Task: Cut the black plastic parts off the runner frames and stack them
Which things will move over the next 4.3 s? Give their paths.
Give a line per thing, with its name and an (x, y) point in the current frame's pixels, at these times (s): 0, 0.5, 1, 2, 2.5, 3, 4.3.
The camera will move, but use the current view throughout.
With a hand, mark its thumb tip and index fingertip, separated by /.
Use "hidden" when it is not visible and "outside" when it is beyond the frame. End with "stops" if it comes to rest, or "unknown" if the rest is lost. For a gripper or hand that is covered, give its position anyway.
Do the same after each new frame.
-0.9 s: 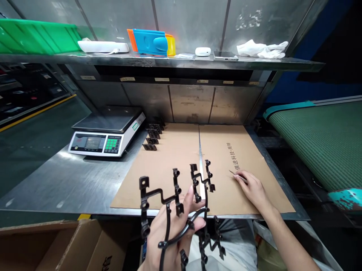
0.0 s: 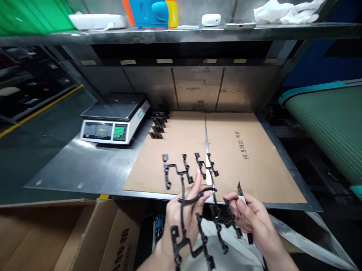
black plastic runner frame with parts: (197, 200) (204, 197) (207, 199) (208, 202) (200, 200) (184, 196) (187, 200)
cream-handled utility knife: (245, 212) (243, 222) (237, 218) (231, 216) (238, 219) (256, 203) (249, 204)
left hand: (205, 194)/(203, 171) (211, 194)/(209, 170) (213, 193)/(210, 167) (211, 193)/(216, 187) (208, 196)/(209, 174) (188, 184)/(195, 182) (191, 189)/(199, 180)
right hand: (236, 199)/(226, 201) (231, 206)/(227, 209) (228, 202)/(227, 207) (221, 201)/(221, 208) (226, 209)/(223, 212) (253, 191)/(240, 201) (246, 196)/(233, 195)

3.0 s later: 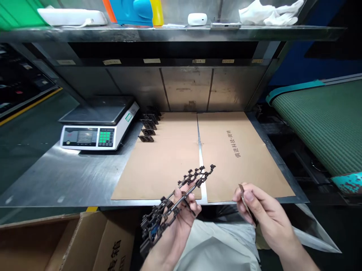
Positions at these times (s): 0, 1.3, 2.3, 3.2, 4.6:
black plastic runner frame with parts: (175, 203) (178, 207) (195, 223) (195, 223) (204, 214)
cream-handled utility knife: (248, 205) (241, 206) (242, 193) (240, 194) (234, 176)
left hand: (180, 190)/(187, 187) (182, 196)/(191, 184) (205, 223)/(204, 193) (207, 226)/(204, 192) (206, 214)/(203, 195)
right hand: (244, 192)/(233, 202) (239, 197)/(226, 197) (222, 203)/(242, 202) (224, 203)/(244, 201) (216, 183)/(216, 185)

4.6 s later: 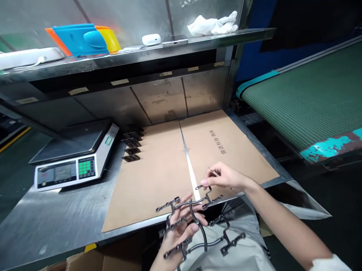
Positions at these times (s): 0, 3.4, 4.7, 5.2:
black plastic runner frame with parts: (196, 222) hidden (180, 227) (177, 225)
cream-handled utility knife: (218, 176) (230, 205) (227, 160) (229, 169)
right hand: (201, 187)/(204, 189) (218, 219)/(234, 211) (221, 163)/(222, 157) (220, 169)/(214, 161)

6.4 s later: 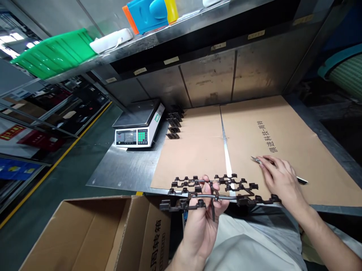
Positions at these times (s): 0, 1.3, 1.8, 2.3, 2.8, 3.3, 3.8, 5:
black plastic runner frame with parts: (214, 196) (214, 206) (216, 205) (216, 207) (211, 195) (220, 202) (225, 205) (258, 252)
cream-handled utility knife: (279, 170) (279, 170) (279, 170) (279, 170) (281, 168) (274, 204) (279, 216) (267, 218)
left hand: (220, 195)/(207, 180) (210, 190)/(205, 187) (212, 195)/(206, 187) (212, 192)/(213, 186) (213, 190)/(203, 184) (223, 199)/(214, 203) (230, 201)/(223, 189) (262, 234)/(254, 245)
right hand: (262, 167)/(258, 158) (263, 167)/(259, 158) (262, 167)/(259, 158) (263, 167)/(259, 158) (267, 166)/(262, 155) (272, 200)/(270, 211) (261, 222)/(280, 228) (251, 248)/(271, 223)

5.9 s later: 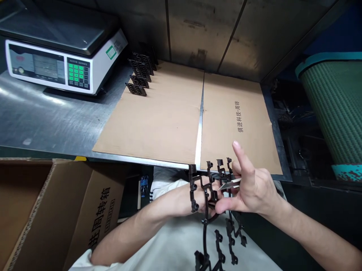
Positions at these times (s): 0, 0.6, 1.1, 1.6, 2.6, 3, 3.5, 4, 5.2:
black plastic runner frame with parts: (216, 215) (213, 209) (212, 211) (212, 213) (212, 214) (213, 214) (212, 209) (202, 192) (193, 190)
cream-handled utility knife: (235, 183) (238, 184) (232, 187) (230, 187) (229, 195) (229, 193) (243, 186) (254, 159) (238, 147)
right hand: (216, 210)/(233, 149) (232, 185)/(222, 177) (221, 193)/(221, 182) (221, 191)/(221, 181) (223, 192)/(220, 191) (224, 191)/(220, 190) (235, 186)/(237, 179) (246, 156)/(243, 149) (228, 148)/(224, 142)

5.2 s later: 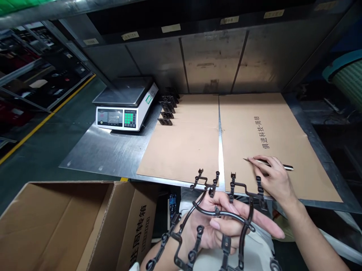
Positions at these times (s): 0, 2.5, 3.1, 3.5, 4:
black plastic runner frame with parts: (219, 214) (245, 174) (216, 181) stops
left hand: (231, 213)/(268, 238) (233, 182)/(243, 183) (219, 175)/(225, 176) stops
right hand: (256, 166)/(249, 159) (247, 188)/(243, 168) (237, 203)/(227, 181) (239, 201)/(227, 180) (237, 198)/(224, 178)

